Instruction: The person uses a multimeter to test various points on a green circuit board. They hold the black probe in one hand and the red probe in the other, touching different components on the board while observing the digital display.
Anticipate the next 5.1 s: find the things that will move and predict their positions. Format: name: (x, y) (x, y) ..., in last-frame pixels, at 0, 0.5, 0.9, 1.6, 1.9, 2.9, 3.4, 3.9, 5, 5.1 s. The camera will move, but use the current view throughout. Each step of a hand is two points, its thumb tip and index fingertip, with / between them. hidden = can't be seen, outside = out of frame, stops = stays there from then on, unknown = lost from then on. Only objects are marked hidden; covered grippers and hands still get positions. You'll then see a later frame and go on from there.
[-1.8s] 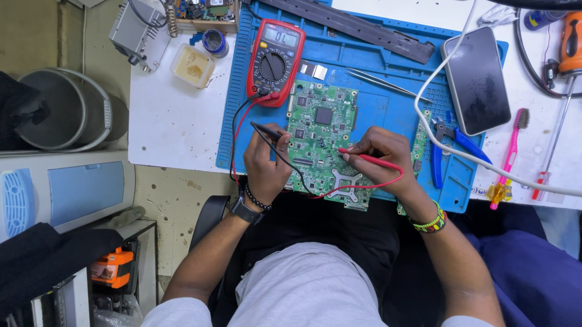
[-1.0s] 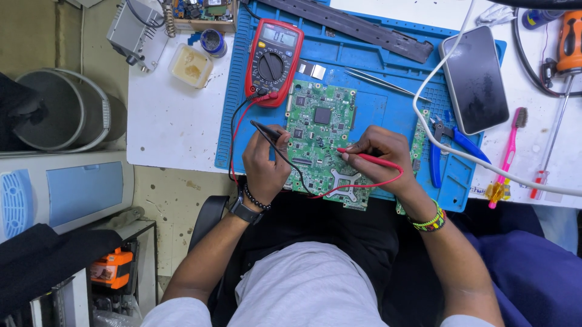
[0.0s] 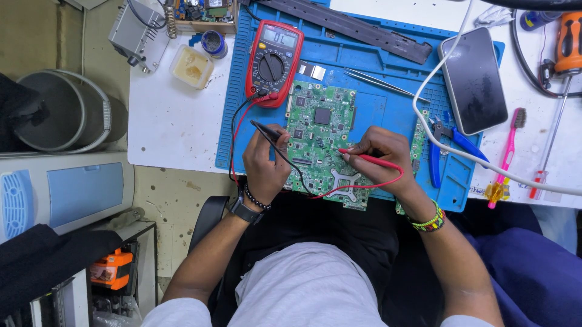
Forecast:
red multimeter probe: (363, 156) (364, 157) (364, 157) (363, 158) (363, 157) (364, 158) (364, 156) (365, 157) (378, 151) (377, 151)
right hand: (344, 153)/(350, 155) (343, 152)/(349, 154) (343, 152)/(350, 155) (344, 152)/(350, 154) (344, 152)/(352, 155) (344, 152)/(352, 156) (344, 151)/(352, 154) (345, 152)/(352, 155) (360, 141)/(366, 147) (359, 141)/(366, 147)

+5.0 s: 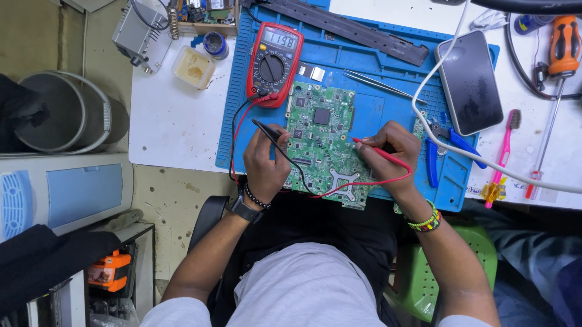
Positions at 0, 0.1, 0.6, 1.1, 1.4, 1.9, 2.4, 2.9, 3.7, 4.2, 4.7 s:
red multimeter probe: (377, 151) (377, 151) (376, 152) (376, 152) (375, 151) (375, 151) (376, 153) (381, 152) (381, 150) (370, 143) (361, 126)
right hand: (359, 141)/(365, 146) (358, 141)/(365, 147) (357, 142)/(365, 149) (358, 141)/(365, 150) (357, 142)/(365, 150) (357, 141)/(365, 150) (357, 141)/(364, 149) (361, 143)/(370, 147) (359, 143)/(368, 147) (346, 138)/(363, 127) (363, 128)/(359, 116)

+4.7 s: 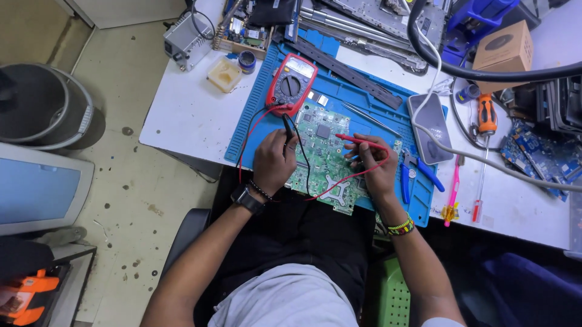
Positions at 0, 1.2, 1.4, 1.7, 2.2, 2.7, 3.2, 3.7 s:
right hand: (361, 141)/(356, 133) (363, 144)/(355, 143) (357, 147)/(351, 145) stops

